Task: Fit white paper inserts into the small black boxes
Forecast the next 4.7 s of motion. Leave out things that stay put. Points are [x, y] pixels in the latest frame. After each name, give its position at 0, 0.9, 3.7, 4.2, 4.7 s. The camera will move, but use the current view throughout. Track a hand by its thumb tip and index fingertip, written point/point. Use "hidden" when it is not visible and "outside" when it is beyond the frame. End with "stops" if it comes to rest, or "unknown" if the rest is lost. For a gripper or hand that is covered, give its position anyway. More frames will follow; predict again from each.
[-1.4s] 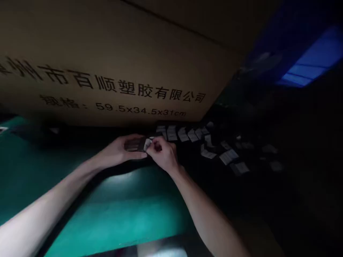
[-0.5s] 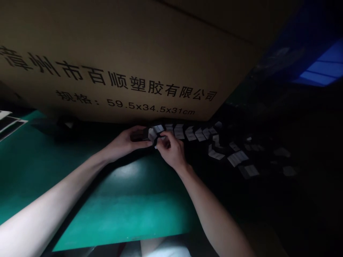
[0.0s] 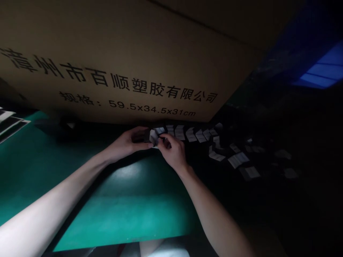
small black hinged box: [145, 136] [150, 144] [142, 150] [143, 147] [143, 145]
folded white paper insert: [154, 136] [164, 145] hidden hidden hidden
left hand: [155, 144]/[153, 132] [160, 155]/[155, 139] [142, 146]/[152, 133] [145, 151]/[149, 136] [143, 145]/[146, 141]
right hand: [160, 140]/[158, 139] [172, 145]/[168, 141] unknown

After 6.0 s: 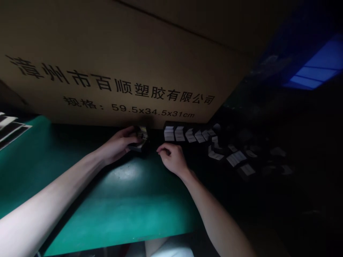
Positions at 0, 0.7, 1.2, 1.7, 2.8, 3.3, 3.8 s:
small black hinged box: [139, 140] [139, 139] [138, 138] [139, 139] [139, 138] [143, 135] [144, 134]
left hand: [145, 140]/[144, 133] [147, 138]/[145, 133] [147, 135]/[144, 132] [147, 138]/[145, 132] [146, 140]/[143, 130] [146, 140]/[143, 126] [146, 150]/[146, 127]
right hand: [163, 151]/[156, 154] [162, 151]/[155, 154] [162, 151]/[155, 154] [162, 151]/[155, 154] [162, 160]/[151, 163] unknown

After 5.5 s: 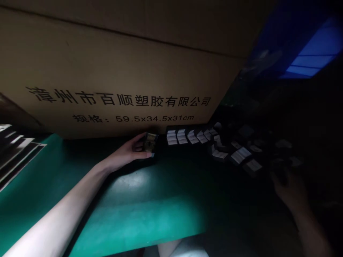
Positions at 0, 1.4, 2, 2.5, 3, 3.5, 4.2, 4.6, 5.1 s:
folded white paper insert: hidden hidden hidden hidden hidden hidden [153, 156] [162, 151] [158, 147]
left hand: [152, 154]/[146, 132] [151, 154]/[145, 131] [152, 152]/[144, 131] [151, 147]/[141, 129] unknown
right hand: [274, 171]/[280, 166] [271, 172]/[270, 173] [274, 174]/[273, 169] [286, 164]/[277, 158] [253, 143]/[254, 141] [270, 133]/[261, 130] [155, 150]/[151, 151] [158, 151]/[163, 147] [162, 147]/[162, 146]

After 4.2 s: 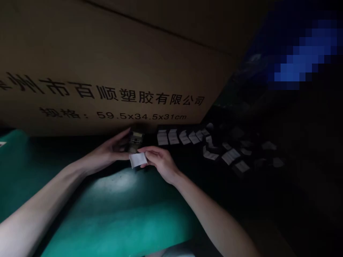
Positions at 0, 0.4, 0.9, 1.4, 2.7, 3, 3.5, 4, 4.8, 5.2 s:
small black hinged box: [136, 142] [135, 143] [137, 145] [142, 151] [136, 148] stops
folded white paper insert: [138, 159] [149, 152] [146, 149] [143, 153] [133, 150] [135, 147] stops
left hand: [133, 151]/[128, 128] [134, 154]/[133, 127] [142, 157]/[139, 130] [147, 158]/[146, 132] [138, 150]/[142, 137] [135, 151]/[138, 137] [132, 153]/[138, 135] stops
right hand: [141, 153]/[137, 153] [145, 152]/[151, 148] [150, 148]/[150, 147] [150, 153]/[140, 153] [141, 165]/[133, 160] [146, 162]/[136, 148] [146, 164]/[135, 145] stops

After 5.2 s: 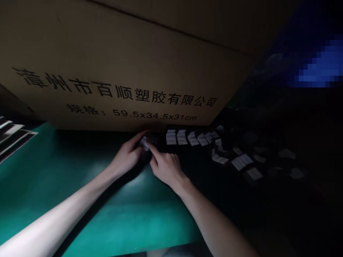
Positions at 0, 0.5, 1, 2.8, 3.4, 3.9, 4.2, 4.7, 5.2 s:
right hand: [154, 158]/[147, 140] [154, 158]/[146, 142] [155, 157]/[148, 142] [192, 230]/[176, 235] [256, 196]/[250, 191] [254, 190]/[259, 185] [251, 187]/[252, 179] [278, 159]/[275, 155] [254, 155]/[254, 151]

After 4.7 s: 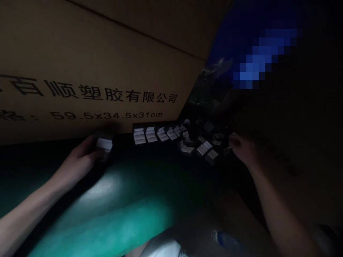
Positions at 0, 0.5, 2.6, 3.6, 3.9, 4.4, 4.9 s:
small black hinged box: [104, 148] [104, 147] hidden [113, 144] [109, 141] [109, 141] [106, 143]
folded white paper insert: [105, 145] [105, 144] hidden [114, 140] [109, 137] [110, 137] [107, 141]
white slotted block insert: hidden hidden [119, 170] [128, 153] [129, 150] [129, 150] [131, 148]
right hand: [228, 142]/[226, 140] [214, 142]/[214, 139] [120, 178]/[113, 167] [125, 159]/[123, 147] [123, 157]/[124, 143] [121, 158]/[124, 144] [124, 156]/[127, 142]

